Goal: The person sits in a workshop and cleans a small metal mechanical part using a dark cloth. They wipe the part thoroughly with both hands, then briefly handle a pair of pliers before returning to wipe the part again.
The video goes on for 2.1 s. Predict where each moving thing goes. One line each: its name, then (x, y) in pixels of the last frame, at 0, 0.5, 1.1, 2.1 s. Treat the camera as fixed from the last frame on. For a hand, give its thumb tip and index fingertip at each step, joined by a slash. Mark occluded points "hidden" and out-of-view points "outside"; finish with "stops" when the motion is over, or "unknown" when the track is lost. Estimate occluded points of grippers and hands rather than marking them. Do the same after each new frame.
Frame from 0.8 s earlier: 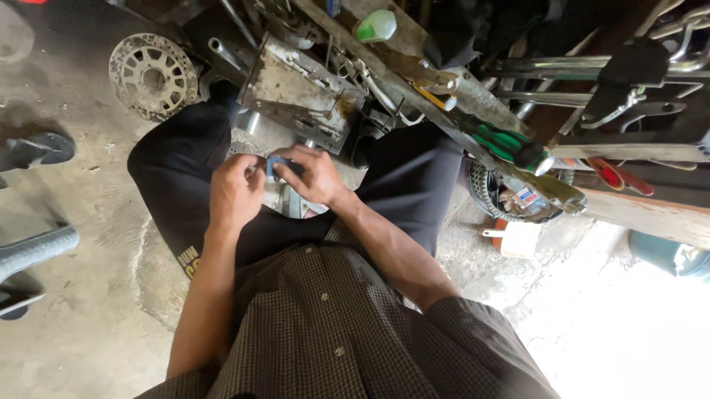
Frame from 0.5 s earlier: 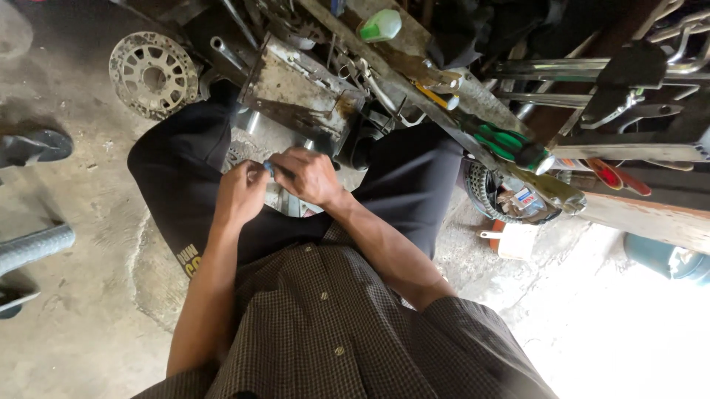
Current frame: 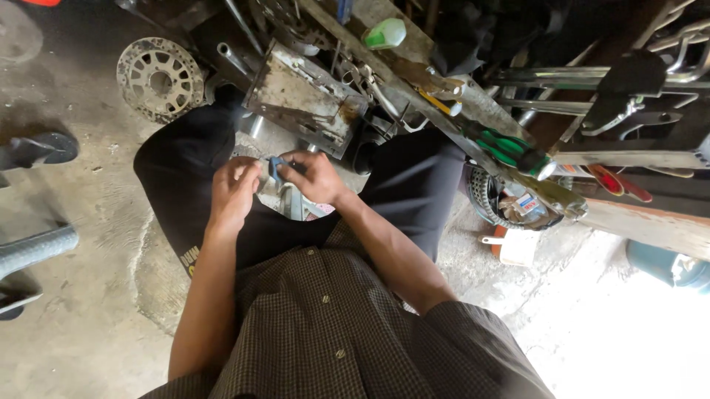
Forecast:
small dark blue cloth: (280, 168) (277, 170) (269, 166) (286, 152)
small metal part: (263, 164) (255, 160) (259, 163) (281, 161)
left hand: (258, 166)/(260, 168) (252, 161)/(253, 160) (258, 162)/(261, 158) (284, 168)/(285, 169)
right hand: (280, 170)/(279, 163) (280, 171)/(274, 173) (273, 166)/(270, 158) (290, 156)/(285, 145)

